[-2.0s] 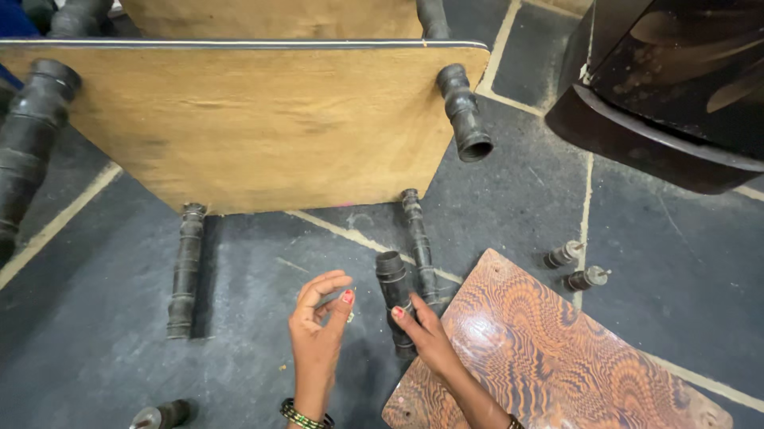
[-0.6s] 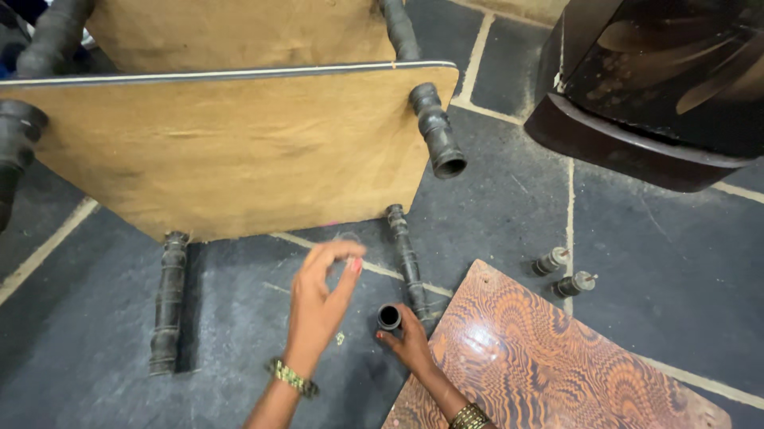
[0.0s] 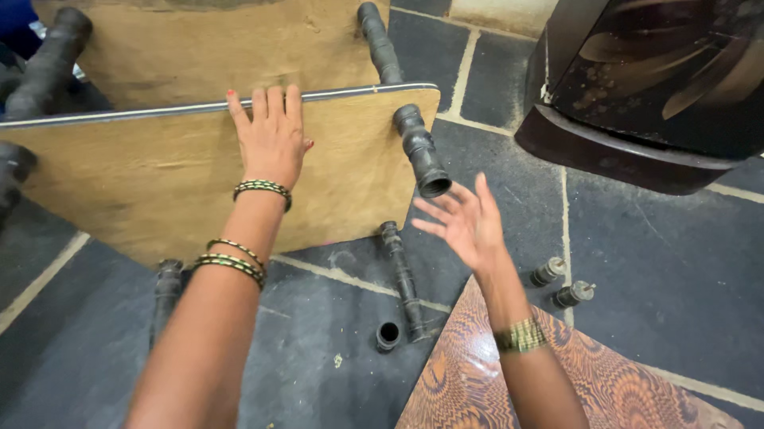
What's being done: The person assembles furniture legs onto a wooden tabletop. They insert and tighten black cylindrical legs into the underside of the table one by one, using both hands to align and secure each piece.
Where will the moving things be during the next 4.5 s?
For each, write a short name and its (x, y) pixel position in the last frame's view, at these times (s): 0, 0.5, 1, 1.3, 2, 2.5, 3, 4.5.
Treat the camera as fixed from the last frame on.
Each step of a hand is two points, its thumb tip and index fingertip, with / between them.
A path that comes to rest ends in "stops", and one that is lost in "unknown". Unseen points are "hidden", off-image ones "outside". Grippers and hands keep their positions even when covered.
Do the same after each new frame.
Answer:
right hand: (482, 177)/(435, 181) (424, 159)/(414, 157) (416, 161)/(417, 160) (410, 169)/(411, 172) (407, 175)/(413, 173) (397, 166)/(403, 166) stops

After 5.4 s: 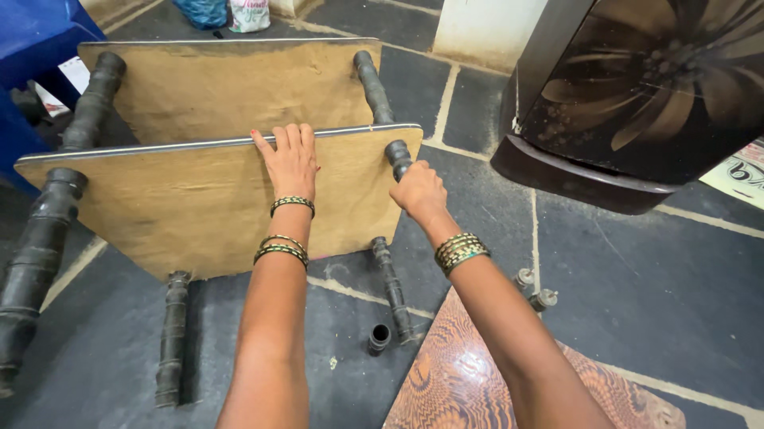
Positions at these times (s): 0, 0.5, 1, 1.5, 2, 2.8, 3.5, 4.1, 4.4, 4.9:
black leg end segment with threaded tip: (378, 340) (378, 340) (378, 340) (378, 340) (386, 343) (451, 261) (449, 252) (446, 251) (443, 248) (451, 250)
right hand: (401, 188)/(419, 174) (399, 169)/(392, 173) (394, 182)/(402, 187) (426, 243)/(416, 239) (374, 364)/(373, 331) (440, 291)/(462, 255) (442, 287)/(452, 250) (431, 286)/(443, 270) (431, 293)/(441, 263) (440, 276)/(473, 250)

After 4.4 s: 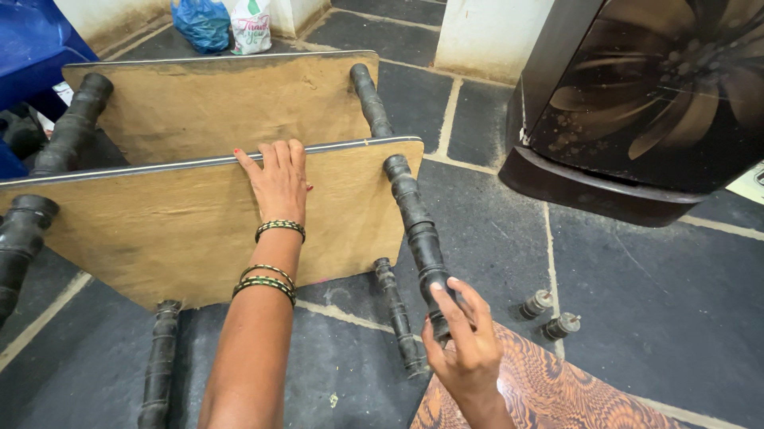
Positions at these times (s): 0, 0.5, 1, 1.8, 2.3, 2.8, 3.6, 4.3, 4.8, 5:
right hand: (431, 319)/(439, 286) (440, 300)/(475, 269) (432, 334)/(466, 296) (423, 336)/(461, 292) (439, 324)/(477, 313) (465, 307)/(463, 327) (459, 314)/(460, 282) (451, 311)/(471, 299) (444, 336)/(469, 299) (450, 328)/(480, 291)

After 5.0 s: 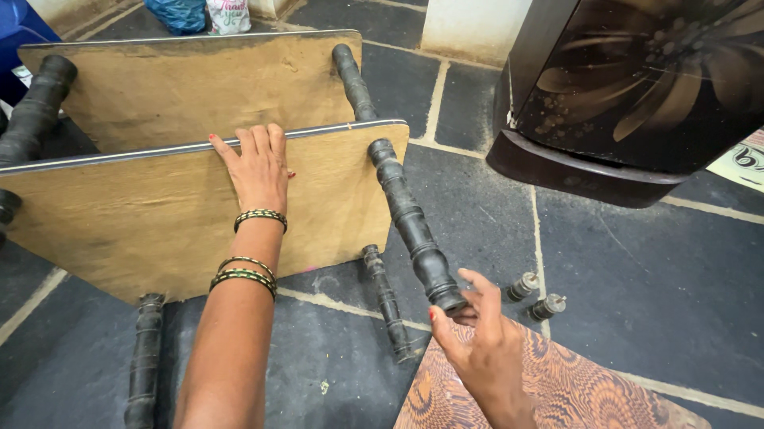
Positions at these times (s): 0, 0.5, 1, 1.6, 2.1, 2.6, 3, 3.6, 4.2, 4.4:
right hand: (435, 312)/(465, 275) (424, 321)/(464, 275) (434, 303)/(458, 272) (419, 293)/(451, 270) (416, 301)/(450, 274) (429, 184)/(389, 203) (380, 183)/(379, 186) (388, 172)/(374, 182) (377, 183)/(404, 171) (384, 173)/(374, 185)

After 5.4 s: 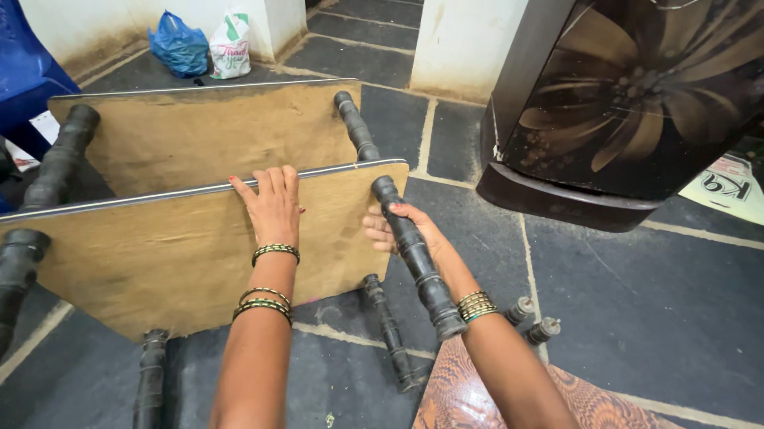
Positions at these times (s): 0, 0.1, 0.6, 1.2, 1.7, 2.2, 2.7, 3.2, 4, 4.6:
right hand: (392, 207)/(376, 211) (391, 211)/(377, 211) (382, 215)/(401, 201) (383, 219)/(388, 213) (385, 214)/(385, 219) (381, 227)/(397, 216) (387, 210)/(390, 213) (381, 216)/(383, 218) (396, 222)/(387, 224) (388, 231)/(395, 221)

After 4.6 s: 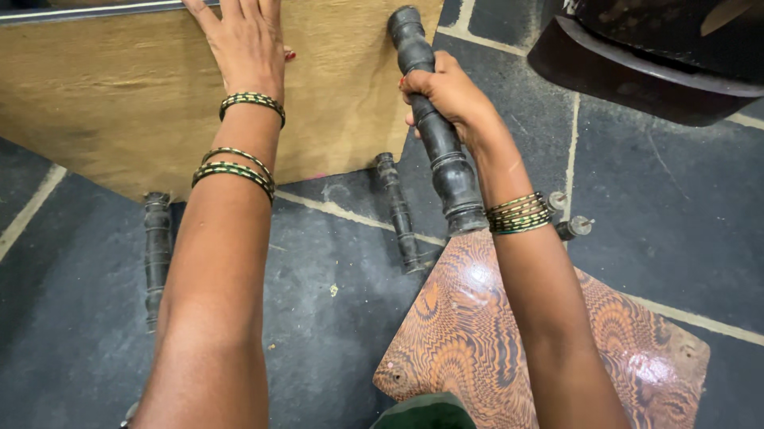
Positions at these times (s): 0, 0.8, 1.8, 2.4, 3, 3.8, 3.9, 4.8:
right hand: (404, 86)/(416, 73) (394, 218)/(391, 224) (395, 199)/(391, 213) (382, 206)/(406, 212) (383, 197)/(384, 208) (389, 214)/(411, 203) (389, 208)/(405, 207) (401, 206)/(394, 216)

